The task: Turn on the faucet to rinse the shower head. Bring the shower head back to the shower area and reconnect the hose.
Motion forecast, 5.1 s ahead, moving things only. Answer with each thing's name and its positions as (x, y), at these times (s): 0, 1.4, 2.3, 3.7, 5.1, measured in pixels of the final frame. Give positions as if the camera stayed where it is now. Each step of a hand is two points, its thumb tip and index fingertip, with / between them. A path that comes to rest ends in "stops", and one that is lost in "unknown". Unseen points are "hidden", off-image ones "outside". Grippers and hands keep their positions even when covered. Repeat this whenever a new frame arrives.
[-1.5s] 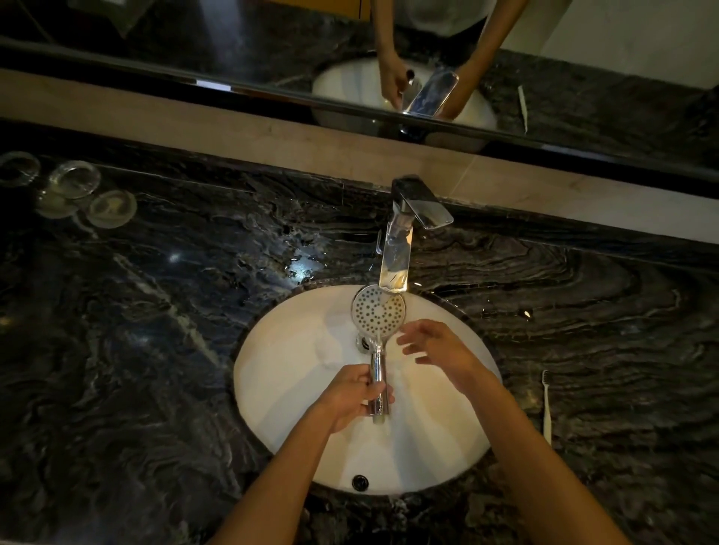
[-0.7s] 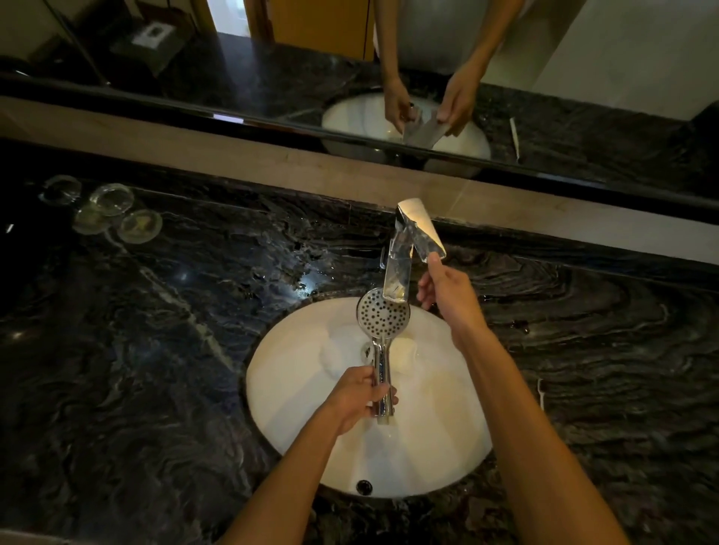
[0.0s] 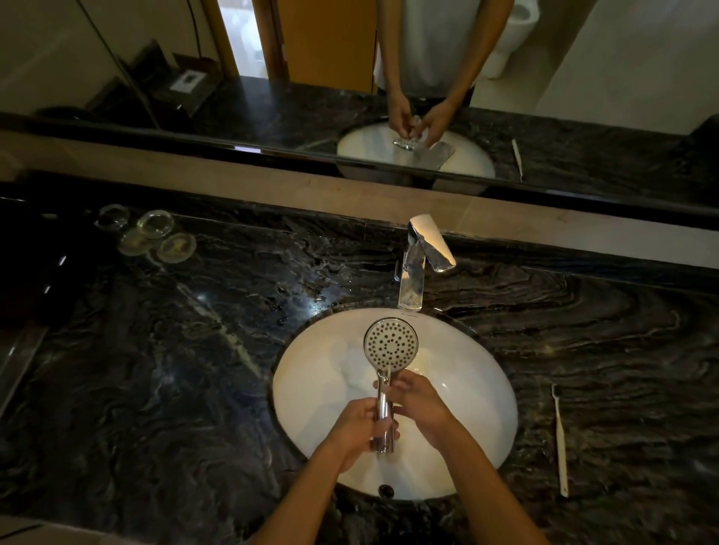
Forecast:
chrome handheld shower head: (388, 369) (546, 340) outside hidden hidden
left hand: (392, 423)/(395, 414) (507, 412)/(520, 396) outside unknown
right hand: (381, 390)/(380, 379) (535, 375)/(543, 338) outside unknown

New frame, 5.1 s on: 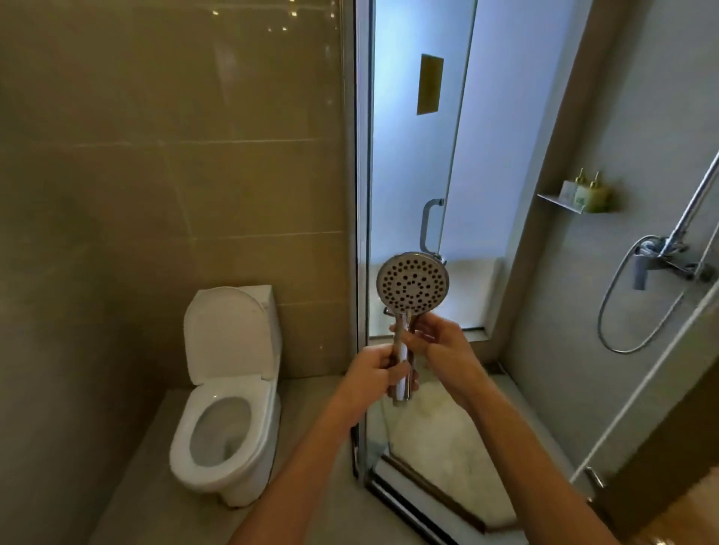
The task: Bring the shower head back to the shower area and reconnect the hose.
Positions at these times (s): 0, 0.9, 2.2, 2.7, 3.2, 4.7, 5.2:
chrome handheld shower head: (407, 312) (497, 226) (623, 171) (645, 164) (648, 165) (661, 158) (670, 144)
flexible metal shower hose: (624, 352) (624, 352) (624, 352) (624, 352) outside outside (689, 318)
left hand: (406, 370)/(408, 370) (487, 258)/(491, 259) (609, 196)/(613, 196) (627, 189)/(629, 191) (630, 190)/(630, 192) (641, 183)/(643, 185) (649, 172)/(652, 174)
right hand: (399, 334)/(394, 320) (491, 237)/(486, 229) (642, 161)/(650, 163) outside outside outside (671, 165)/(665, 177)

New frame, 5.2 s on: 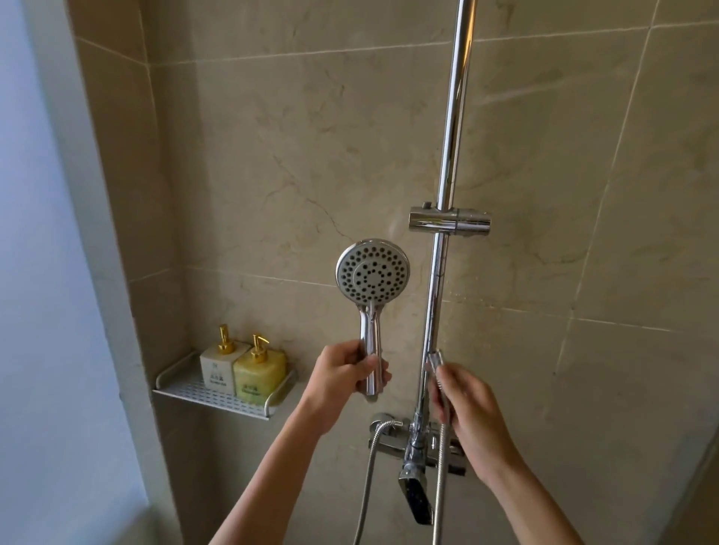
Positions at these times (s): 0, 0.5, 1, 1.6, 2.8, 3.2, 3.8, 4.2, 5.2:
chrome handheld shower head: (372, 303) (373, 299) (367, 298) (370, 301) (371, 304) (375, 300) (374, 299) (371, 295) (378, 288)
flexible metal shower hose: (442, 472) (397, 502) (396, 509) (382, 512) (386, 517) (387, 512) (392, 510) (386, 513) (382, 521)
left hand: (372, 362)/(377, 364) (377, 360)/(384, 362) (379, 360)/(387, 362) (378, 365)/(386, 366) (384, 368)/(392, 371) (384, 364)/(394, 364) (383, 364)/(391, 364) (384, 360)/(394, 358) (389, 355)/(398, 352)
right hand: (435, 371)/(423, 385) (386, 405)/(380, 404) (377, 409)/(381, 405) (373, 407)/(368, 418) (385, 406)/(374, 418) (375, 412)/(381, 404) (387, 405)/(374, 410) (397, 394)/(385, 409) (401, 391)/(378, 411)

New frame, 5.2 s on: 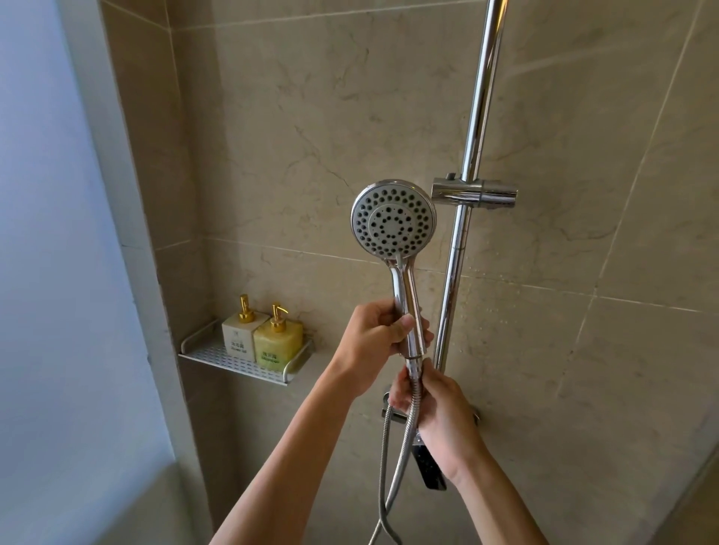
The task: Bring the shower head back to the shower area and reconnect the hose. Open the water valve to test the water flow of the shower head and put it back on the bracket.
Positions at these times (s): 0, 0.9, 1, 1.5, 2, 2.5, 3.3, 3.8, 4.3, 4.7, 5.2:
chrome handheld shower head: (399, 258) (395, 264) (392, 263) (386, 266) (400, 277) (409, 272) (532, 241) (578, 223) (589, 273) (590, 338) (561, 442)
flexible metal shower hose: (397, 478) (394, 490) (392, 488) (382, 494) (374, 509) (392, 483) (466, 398) (500, 395) (522, 431) (542, 477) outside
left hand: (408, 324)/(417, 322) (405, 327)/(415, 329) (404, 326)/(414, 327) (394, 330)/(403, 332) (401, 349)/(412, 350) (415, 333)/(427, 336) (502, 323)/(508, 337) (531, 315)/(546, 333) (564, 376)/(595, 385) (473, 411)/(482, 429) (425, 438)/(431, 465)
right hand: (419, 359)/(395, 376) (397, 373)/(403, 365) (400, 370)/(400, 368) (390, 375)/(381, 381) (395, 398)/(386, 404) (439, 336)/(426, 328) (508, 261)/(500, 266) (552, 246)/(542, 254) (622, 253)/(573, 297) (612, 319)/(580, 365) (575, 434)/(545, 466)

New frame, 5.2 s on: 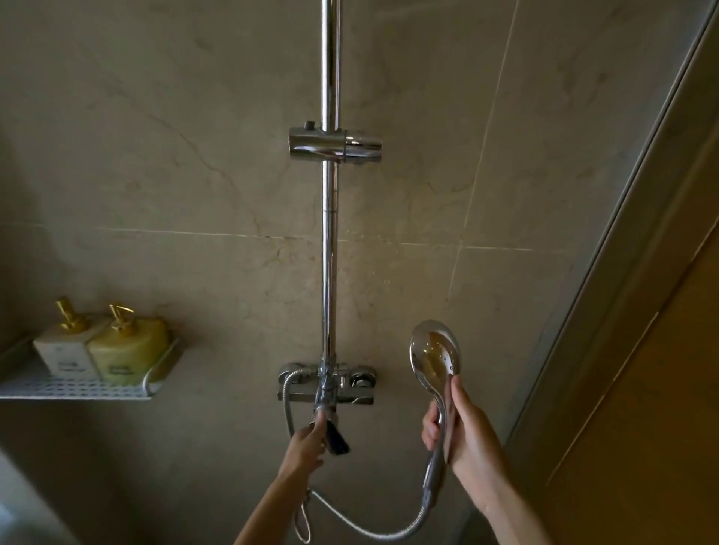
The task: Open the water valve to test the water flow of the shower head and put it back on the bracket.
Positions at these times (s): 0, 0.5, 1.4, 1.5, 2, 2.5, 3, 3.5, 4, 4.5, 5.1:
chrome handheld shower head: (440, 391) (449, 469) (480, 498) (481, 498) (484, 502) (478, 496) (478, 491) (480, 490) (480, 492) (477, 490) (477, 486)
flexible metal shower hose: (359, 528) (311, 535) outside outside outside outside stops
left hand: (323, 413)/(333, 435) (326, 412)/(339, 439) (326, 406)/(331, 444) (326, 405)/(330, 444) (326, 408)/(328, 443) (324, 409)/(326, 445) (324, 409)/(327, 447) stops
right hand: (451, 381)/(429, 416) (459, 454)/(440, 493) (489, 489)/(465, 523) (490, 491)/(465, 521) (494, 496)/(475, 534) (488, 489)/(465, 522) (486, 484)/(464, 519) (492, 484)/(471, 525) (490, 484)/(469, 523) (485, 482)/(464, 523) (485, 480)/(461, 515)

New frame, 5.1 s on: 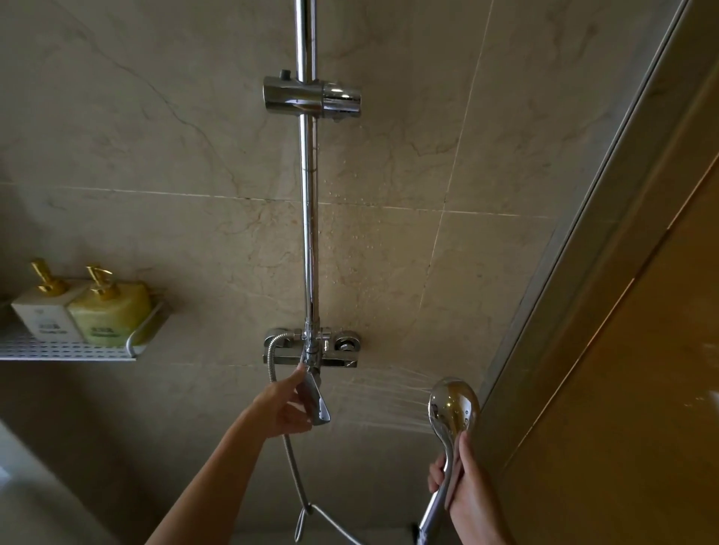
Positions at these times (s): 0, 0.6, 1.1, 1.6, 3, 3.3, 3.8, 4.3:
chrome handheld shower head: (451, 438) (459, 429) (441, 400) (393, 330) (394, 86) outside outside outside
flexible metal shower hose: (320, 511) (329, 511) (316, 508) (370, 460) (350, 298) (355, 266) (347, 243) (345, 246)
chrome shower valve lever: (315, 401) (317, 393) (307, 387) (307, 387) hidden hidden hidden hidden
left hand: (308, 369)/(312, 408) (308, 388)/(311, 382) (331, 413)/(339, 420) (390, 393)/(407, 395) (368, 243)/(375, 243) (362, 237)/(370, 238) (353, 197)/(364, 198) (344, 182)/(353, 186)
right hand: (458, 432)/(435, 464) (471, 422)/(447, 451) (424, 421)/(431, 424) (377, 341)/(387, 343) (382, 112)/(380, 103) (385, 36)/(383, 25) outside outside

